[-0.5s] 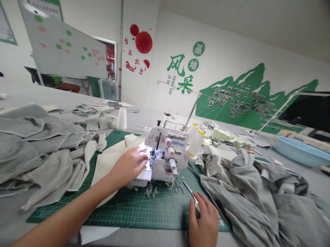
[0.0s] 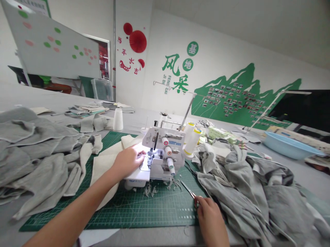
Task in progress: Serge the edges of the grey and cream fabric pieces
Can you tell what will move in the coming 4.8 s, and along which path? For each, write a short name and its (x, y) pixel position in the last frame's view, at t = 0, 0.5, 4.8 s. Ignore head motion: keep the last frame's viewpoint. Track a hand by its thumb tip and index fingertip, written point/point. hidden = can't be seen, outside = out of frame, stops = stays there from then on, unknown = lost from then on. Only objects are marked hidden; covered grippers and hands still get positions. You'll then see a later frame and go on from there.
cream fabric piece: (107, 163) (103, 164) (20, 122)
left hand: (144, 155)/(145, 156) (143, 155)/(142, 157) outside/(168, 224)
right hand: (201, 205)/(193, 200) (203, 206)/(196, 204) (239, 234)/(208, 209)

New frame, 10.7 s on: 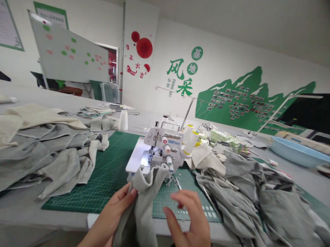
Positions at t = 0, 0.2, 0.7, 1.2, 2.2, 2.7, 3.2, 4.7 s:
grey fabric piece: (142, 206) (142, 205) (132, 203) (139, 222) (143, 224) (144, 234) (93, 198) (82, 194)
left hand: (142, 191)/(144, 181) (141, 192)/(143, 185) (111, 183)/(106, 179) (116, 229)/(121, 211) (142, 206)/(143, 211) (118, 211)/(114, 216) unknown
right hand: (165, 209)/(167, 198) (161, 196)/(160, 172) (163, 184)/(168, 186) (153, 194)/(153, 195) (148, 196)/(144, 202) unknown

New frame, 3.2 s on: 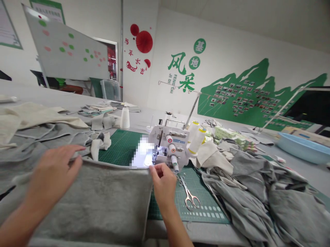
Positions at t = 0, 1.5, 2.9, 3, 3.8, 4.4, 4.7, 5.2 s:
grey fabric piece: (95, 202) (84, 199) (86, 194) (86, 194) (87, 190) (89, 185) (91, 182) (94, 178)
right hand: (152, 167)/(152, 174) (155, 172)/(154, 164) (153, 173)/(150, 179) (152, 174)/(149, 183) (138, 191)/(139, 204) (131, 203)/(131, 205) (131, 207)/(134, 210) (136, 194)/(134, 202)

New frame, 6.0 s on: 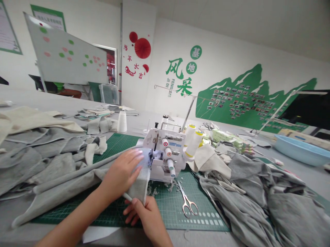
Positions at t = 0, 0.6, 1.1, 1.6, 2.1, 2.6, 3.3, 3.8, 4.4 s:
left hand: (141, 169)/(146, 160) (136, 198)/(149, 182) (130, 198)/(149, 186) (133, 190)/(147, 185) (133, 180)/(143, 180) (133, 181)/(141, 181) (134, 180)/(146, 176) (133, 180)/(148, 170) (139, 180)/(149, 165)
right hand: (133, 195)/(124, 205) (133, 198)/(131, 208) (135, 193)/(132, 206) (139, 191)/(136, 194) (150, 191)/(152, 179) (143, 194)/(144, 177) (146, 193)/(150, 176) stops

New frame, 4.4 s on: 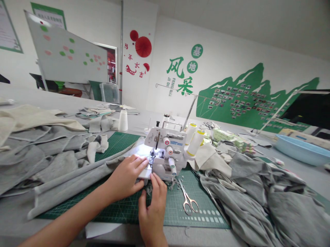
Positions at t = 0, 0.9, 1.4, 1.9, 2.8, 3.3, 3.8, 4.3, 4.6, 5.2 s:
grey fabric piece: (88, 175) (78, 176) (91, 178) (114, 168) (113, 170) (92, 177) (87, 190) (97, 217) (111, 223) (120, 222)
left hand: (140, 178)/(150, 163) (140, 165)/(146, 166) (141, 161)/(145, 162) (154, 128)/(154, 134) (153, 125)/(153, 124) (143, 162)/(144, 165) (142, 173)/(146, 177) (146, 186)/(154, 172) (149, 180)/(154, 168) (142, 177)/(154, 168)
right hand: (148, 192)/(150, 176) (106, 184)/(112, 168) (114, 171)/(116, 168) (112, 179)/(122, 167) (111, 183)/(121, 169) (117, 161)/(121, 157) (107, 186)/(117, 173) (133, 194)/(128, 192) (145, 201)/(140, 197) (155, 196)/(152, 197)

